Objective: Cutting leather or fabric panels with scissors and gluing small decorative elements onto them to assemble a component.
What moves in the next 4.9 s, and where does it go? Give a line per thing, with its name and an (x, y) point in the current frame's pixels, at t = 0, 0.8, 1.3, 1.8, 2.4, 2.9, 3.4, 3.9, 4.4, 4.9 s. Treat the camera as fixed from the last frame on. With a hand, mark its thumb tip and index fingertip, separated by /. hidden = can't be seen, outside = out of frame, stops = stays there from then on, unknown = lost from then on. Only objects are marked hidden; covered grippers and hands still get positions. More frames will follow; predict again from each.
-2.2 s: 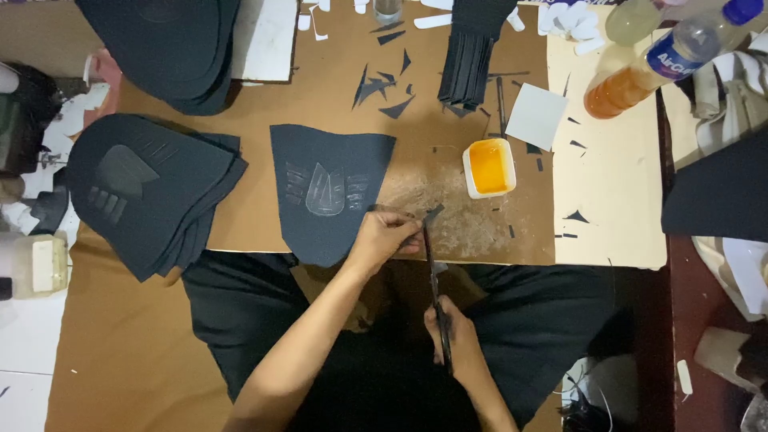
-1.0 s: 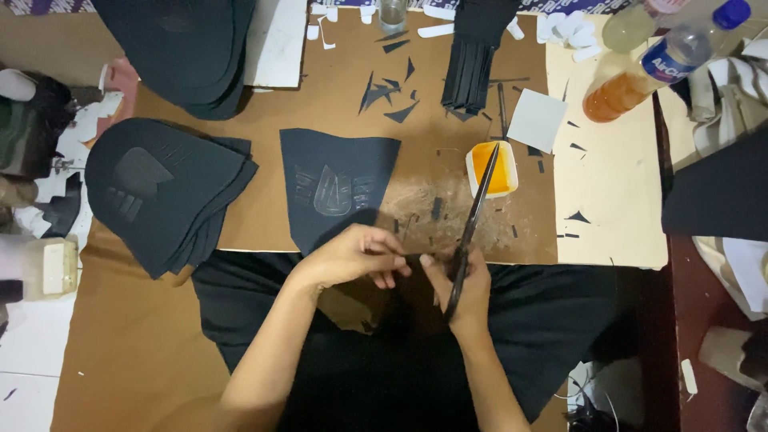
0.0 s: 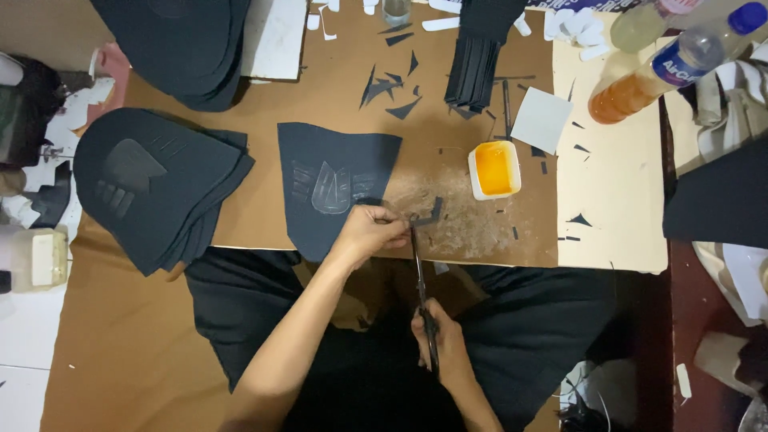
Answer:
black scissors: (422, 294) (427, 290) (442, 274) (459, 234) (407, 295) (408, 285) (410, 283) stops
small dark strip: (413, 223) (414, 219) (398, 233) (402, 256) (396, 224) stops
left hand: (408, 222)/(408, 230) (412, 219)/(409, 227) (394, 233)/(400, 238) (392, 257)/(395, 254) (387, 220)/(390, 227) (393, 217)/(395, 224) (395, 215)/(396, 224) (395, 214)/(398, 221) (395, 215)/(396, 224) (388, 217)/(397, 224)
right hand: (411, 317)/(416, 329) (416, 310)/(419, 319) (431, 297)/(427, 302) (416, 252)/(437, 250) (399, 313)/(400, 325) (396, 302)/(401, 315) (400, 302)/(404, 315) (399, 299)/(404, 315) (399, 301)/(405, 310) (400, 298)/(406, 317)

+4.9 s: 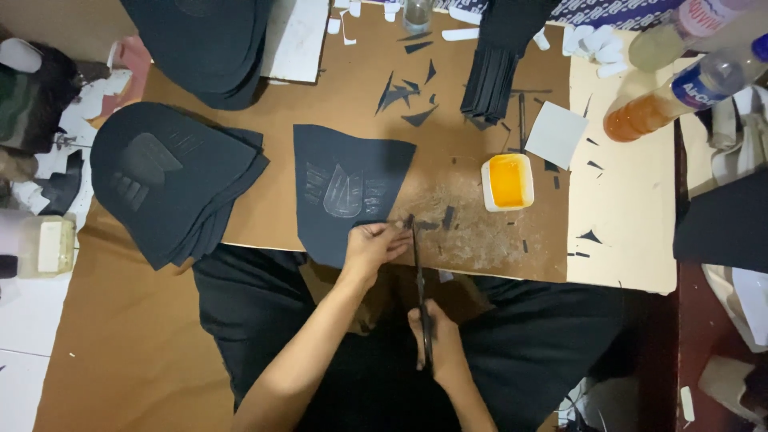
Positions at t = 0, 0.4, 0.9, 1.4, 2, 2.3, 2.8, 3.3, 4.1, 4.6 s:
black scissors: (421, 289) (546, 244) (553, 226) stops
small dark strip: (407, 226) (390, 233) (382, 246) (379, 248) (374, 221) (370, 224) (369, 229) (368, 212) (367, 234) (368, 208)
left hand: (399, 224)/(408, 231) (381, 230)/(392, 230) (379, 246)/(385, 242) (375, 244)/(379, 240) (368, 226)/(372, 220) (362, 227)/(363, 224) (360, 231)/(355, 228) (348, 220)/(352, 216) (360, 235)/(362, 235) (353, 230)/(356, 222)
right hand: (408, 305)/(412, 324) (529, 272)/(555, 275) (546, 248)/(572, 242) (407, 225)/(416, 220) (409, 219)/(414, 209) (418, 200)/(426, 192) (375, 231)/(376, 227) (377, 210)/(378, 206) (369, 231)/(372, 228) (377, 207)/(379, 205)

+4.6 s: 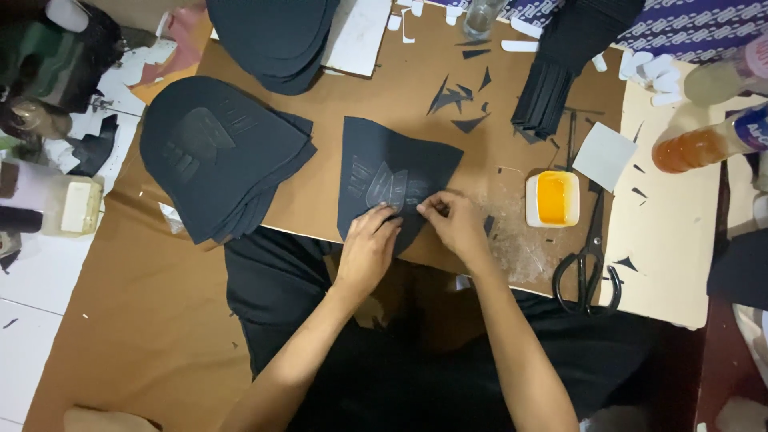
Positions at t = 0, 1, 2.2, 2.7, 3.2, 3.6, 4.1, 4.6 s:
small dark strip: hidden hidden hidden (464, 213) (428, 218) (415, 206) (417, 198) (427, 191)
left hand: (397, 229)/(400, 221) (394, 235)/(406, 212) (402, 240)/(412, 214) (402, 239)/(418, 213) (412, 224)/(405, 212) (410, 205)/(409, 201) (380, 203)/(390, 195) (401, 230)/(408, 216)
right hand: (421, 209)/(422, 207) (421, 209)/(417, 209) (438, 205)/(452, 208) (466, 213)/(461, 203) (431, 220)/(427, 183) (424, 210)/(428, 188) (426, 199)/(438, 188) (437, 192)/(452, 186)

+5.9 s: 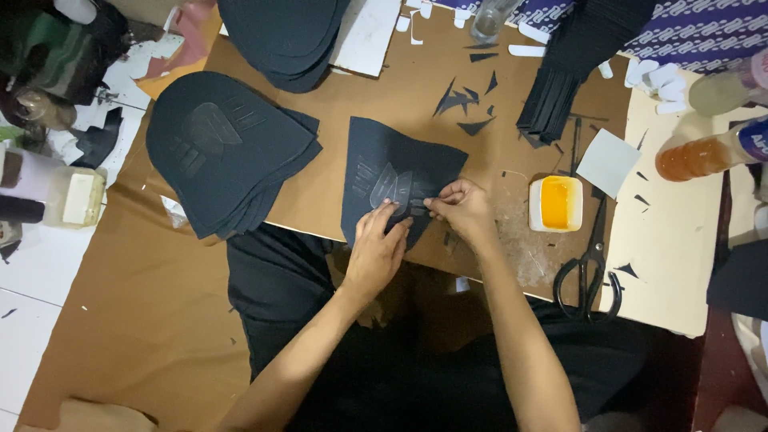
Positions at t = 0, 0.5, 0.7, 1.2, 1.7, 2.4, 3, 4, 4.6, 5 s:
small dark strip: hidden hidden hidden hidden hidden (492, 230) (492, 221) (451, 208) (421, 194) (419, 193)
left hand: (406, 235)/(411, 222) (405, 230)/(401, 219) (405, 230)/(404, 209) (405, 234)/(416, 205) (407, 238)/(416, 206) (410, 236)/(420, 204) (402, 232)/(406, 207) (400, 217)/(408, 196) stops
right hand: (428, 205)/(440, 198) (427, 206)/(440, 198) (427, 205)/(439, 196) (429, 202)/(441, 196) (430, 196)/(447, 199) (500, 222)/(498, 212) (489, 226)/(500, 223) (456, 207)/(450, 203) (431, 193)/(438, 185) (428, 195)/(437, 187)

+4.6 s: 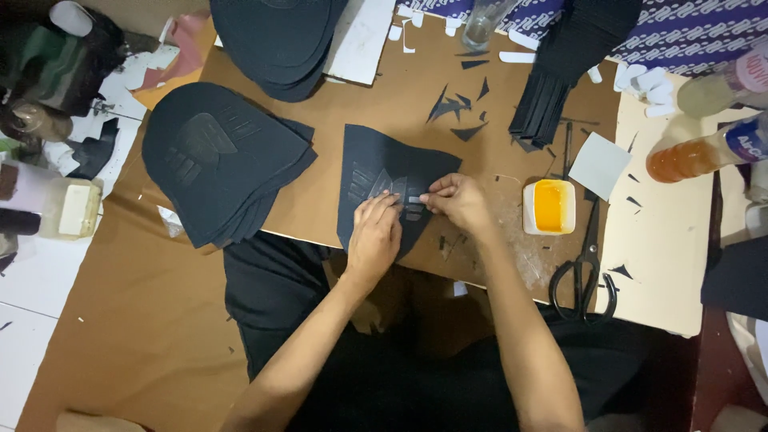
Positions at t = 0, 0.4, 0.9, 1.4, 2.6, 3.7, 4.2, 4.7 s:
small dark strip: hidden hidden hidden hidden (474, 208) (419, 190) stops
left hand: (396, 216)/(402, 209) (396, 217)/(402, 208) (400, 220)/(412, 201) (402, 222)/(412, 202) (374, 209)/(384, 192) (393, 204)/(403, 195) (392, 207)/(403, 197) (395, 210)/(412, 193)
right hand: (425, 199)/(432, 191) (423, 200)/(431, 192) (422, 199)/(430, 192) (421, 198)/(440, 195) (477, 206)/(476, 199) (429, 189)/(440, 182) stops

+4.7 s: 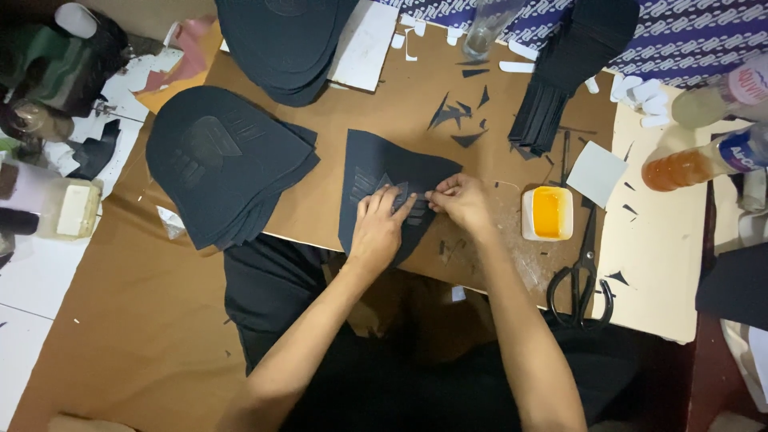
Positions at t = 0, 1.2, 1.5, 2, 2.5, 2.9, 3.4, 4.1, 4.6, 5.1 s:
dark fabric panel with emblem: (392, 196) (392, 196) (394, 201) (402, 213) (402, 211) (402, 211) (402, 211) (402, 211) (402, 211) (404, 217)
left hand: (396, 215)/(414, 198) (397, 219)/(403, 199) (337, 211)/(341, 190) (373, 224)/(369, 206) (369, 229)/(380, 201) (372, 230)/(383, 192) (349, 217)/(338, 168) (309, 200)/(300, 172) (318, 200)/(313, 174) (366, 225)/(345, 215)
right hand: (429, 193)/(439, 189) (411, 195)/(434, 209) (488, 115)/(491, 113) (430, 238)/(433, 219) (435, 238)/(437, 211) (414, 229)/(424, 197) (467, 134)/(516, 70) (338, 178)/(368, 130) (371, 189)/(415, 133) (423, 230)/(455, 198)

